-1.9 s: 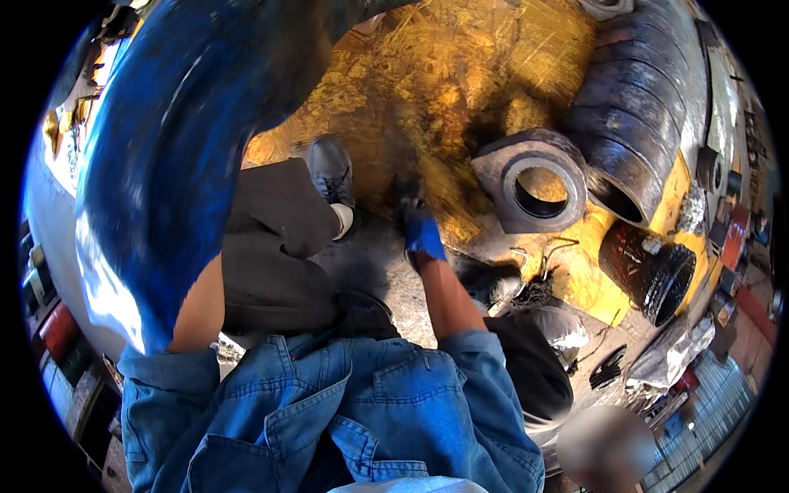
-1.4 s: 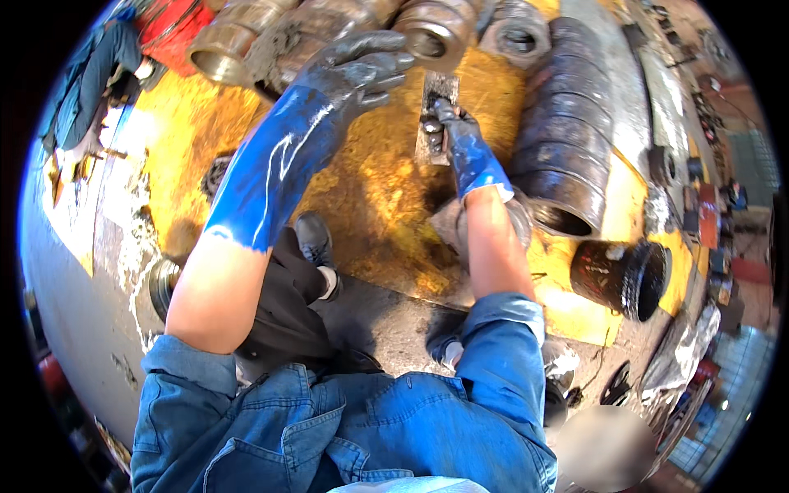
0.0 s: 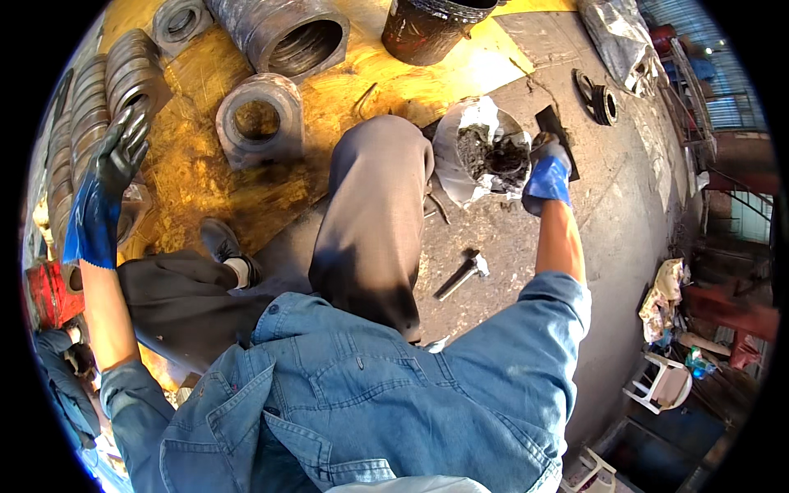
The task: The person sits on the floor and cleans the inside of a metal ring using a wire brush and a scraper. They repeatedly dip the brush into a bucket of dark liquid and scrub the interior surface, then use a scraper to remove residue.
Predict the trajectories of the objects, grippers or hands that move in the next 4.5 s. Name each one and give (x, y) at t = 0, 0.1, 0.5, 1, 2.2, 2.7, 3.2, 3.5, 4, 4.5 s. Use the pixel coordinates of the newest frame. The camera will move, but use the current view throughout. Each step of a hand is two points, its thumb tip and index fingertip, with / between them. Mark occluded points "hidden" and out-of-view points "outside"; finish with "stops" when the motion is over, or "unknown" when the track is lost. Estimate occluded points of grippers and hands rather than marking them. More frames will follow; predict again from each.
rectangular metal trowel: (556, 141) (566, 129) (507, 118) (226, 26) (199, 83) (198, 100) (206, 120) (214, 133) (235, 133) (238, 143)
left hand: (108, 160)/(121, 139) (121, 145)/(136, 122) (163, 114)/(186, 91) (224, 103)/(236, 83) (180, 81)/(181, 79) (174, 113)/(177, 108) (187, 123)/(188, 120) (188, 133)/(191, 128) (207, 144)/(207, 146) (215, 158)/(218, 150)
right hand: (539, 143)/(551, 145) (548, 126)/(559, 134) (501, 89)/(499, 90) (233, 15)/(228, 16) (193, 96)/(196, 99) (217, 121)/(206, 116) (238, 127)/(224, 122) (244, 139)/(230, 134) (268, 131)/(251, 129) (260, 154)/(246, 155)

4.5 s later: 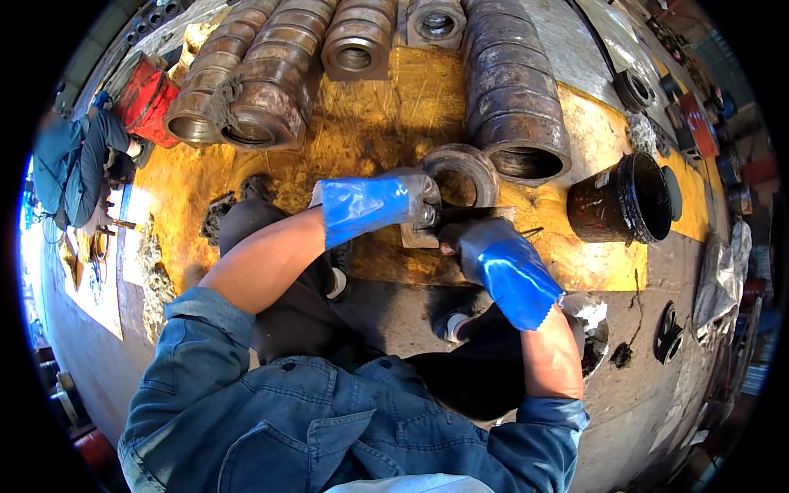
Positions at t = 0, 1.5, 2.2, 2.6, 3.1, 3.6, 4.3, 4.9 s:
rectangular metal trowel: (455, 227) (492, 187) (471, 208) (455, 212) (442, 197) (460, 195) (457, 192) (473, 188)
left hand: (425, 216)/(431, 210) (441, 175)/(443, 174) (434, 186)/(437, 180) (424, 171)/(436, 178) (410, 169)/(426, 177) (450, 148)/(466, 158) (416, 100)/(439, 128) (417, 100)/(444, 128)
right hand: (468, 257)/(454, 243) (493, 206)/(495, 194) (469, 208)/(468, 202) (457, 204)/(455, 202) (445, 196)/(441, 190) (457, 199)/(458, 189) (458, 192)/(456, 183) (481, 184)/(476, 180)

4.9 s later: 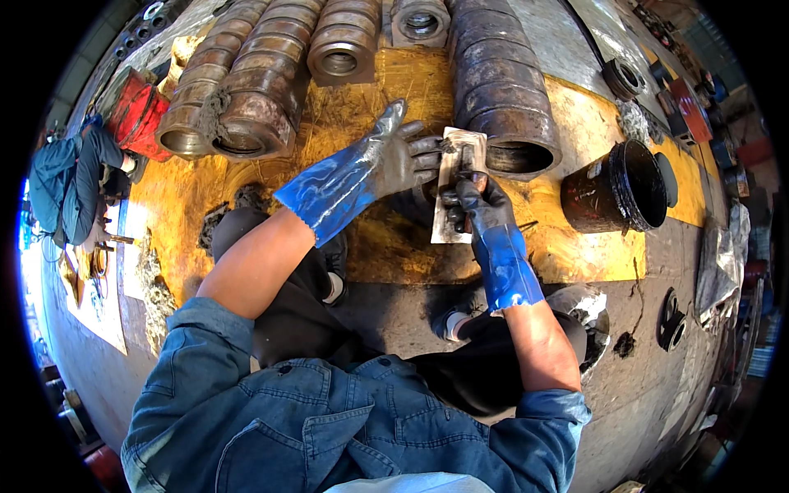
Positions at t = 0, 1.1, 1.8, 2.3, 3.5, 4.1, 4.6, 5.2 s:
rectangular metal trowel: (459, 185) (441, 206) (484, 182) (655, 266) (506, 381) (497, 382) (491, 383) (491, 383)
left hand: (396, 101)/(427, 127) (382, 97)/(420, 116) (388, 110)/(410, 126) (397, 115)/(419, 132) (370, 121)/(391, 132) (379, 121)/(399, 133) (369, 129)/(386, 139) (381, 132)/(397, 143)
right hand: (466, 180)/(461, 176) (452, 195)/(442, 202) (501, 174)/(487, 171) (661, 268)/(658, 262) (507, 380)/(502, 379) (477, 366)/(471, 370) (464, 337)/(458, 341) (480, 343)/(478, 347)

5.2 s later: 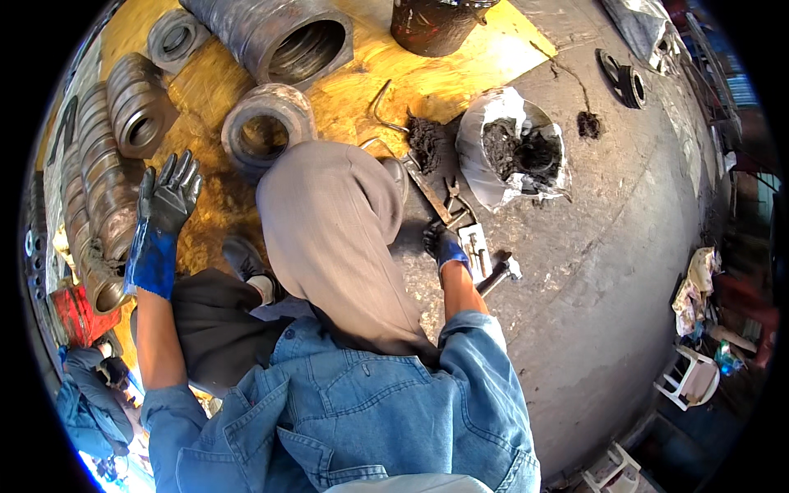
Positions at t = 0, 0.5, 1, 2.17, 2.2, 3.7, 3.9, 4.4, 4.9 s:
long flat scraper with metal cross rod: (429, 197) (467, 195) (463, 140) (420, 210) (427, 213) (531, 98) outside (296, 129) (276, 135)
right hand: (433, 224)/(433, 229) (472, 215)/(463, 210) (489, 177)/(487, 164) (427, 241)/(432, 233) (428, 238)/(432, 231) (531, 135)/(521, 134) outside/(415, 10) (297, 112)/(300, 110) (269, 122)/(271, 119)

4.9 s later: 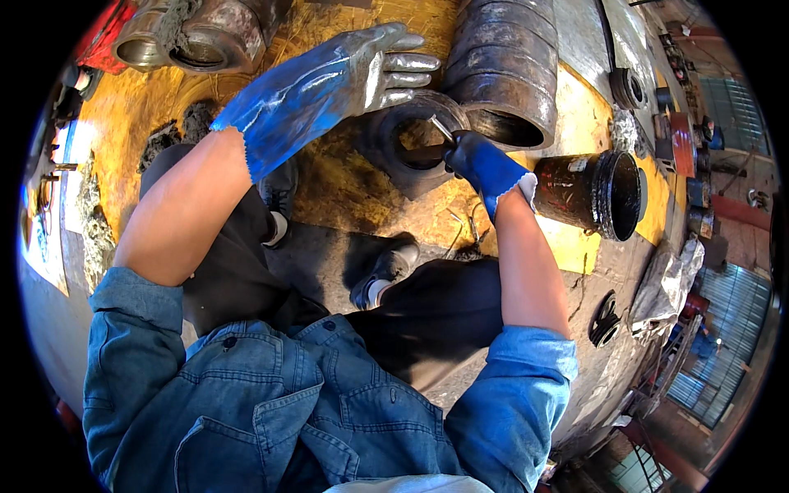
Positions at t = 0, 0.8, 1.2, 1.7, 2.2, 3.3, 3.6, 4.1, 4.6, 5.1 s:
long flat scraper with metal cross rod: (428, 153) (416, 141) (419, 137) (420, 140) (415, 147) (426, 164) (433, 166) (433, 160) (437, 159) (442, 159)
metal-handled hammer: (429, 375) (429, 375) (429, 375) (429, 375) (426, 375) (433, 383) (456, 393) (592, 448) (445, 205) (469, 198)
left hand: (406, 31)/(423, 43) (414, 68)/(420, 63) (402, 139)/(430, 115) (413, 144)/(427, 123) (413, 155)/(421, 146) (402, 163)/(408, 158) (406, 161)/(412, 156) (410, 147)/(415, 142) (416, 148)/(421, 145) (427, 148)/(431, 146)
right hand: (451, 157)/(450, 151) (415, 148)/(425, 139) (412, 145)/(418, 122) (598, 171)/(594, 164) (430, 363)/(428, 365) (423, 385)/(421, 390) (451, 399)/(451, 404) (576, 413)/(579, 395) (419, 204)/(423, 203) (446, 199)/(446, 203)

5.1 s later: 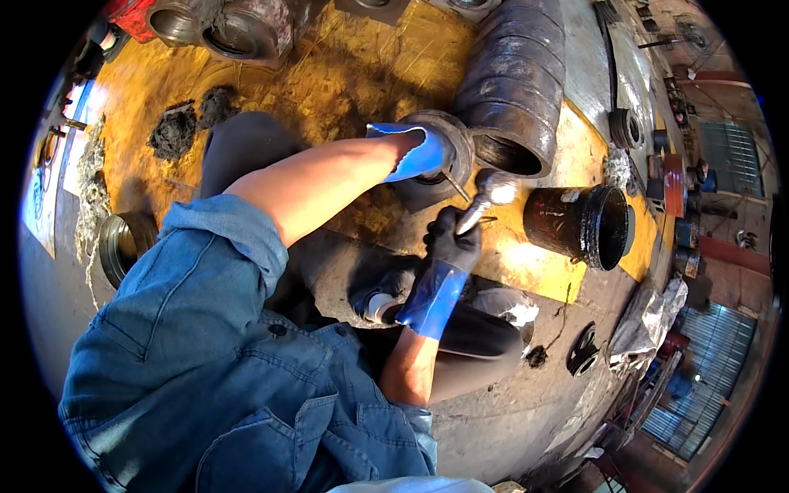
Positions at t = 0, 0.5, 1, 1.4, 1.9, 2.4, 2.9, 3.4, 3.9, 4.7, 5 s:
long flat scraper with metal cross rod: (449, 176) (451, 179) (452, 173) (446, 173) (436, 190) (425, 180) (422, 178) (417, 174) (422, 178) (418, 179) (427, 172)
metal-handled hammer: (477, 208) (485, 207) (486, 201) (471, 197) (476, 196) (606, 380) (423, 384) (434, 406) hidden hidden hidden
left hand: (437, 165)/(440, 164) (439, 162)/(442, 161) (441, 158)/(443, 158) (441, 160)/(443, 161) (435, 177)/(437, 177) (420, 167)/(421, 166) (428, 169)/(425, 171) (401, 177)/(405, 174) (409, 173)/(410, 174) (424, 92)/(424, 90) (442, 107)/(443, 100)
right hand: (451, 212)/(450, 216) (451, 210)/(451, 212) (453, 208)/(451, 211) (443, 207)/(442, 208) (445, 206)/(445, 210) (561, 358)/(563, 342) (407, 383)/(405, 384) (545, 355)/(546, 355) (422, 205)/(426, 192) (417, 204)/(415, 204) (426, 210)/(422, 209)

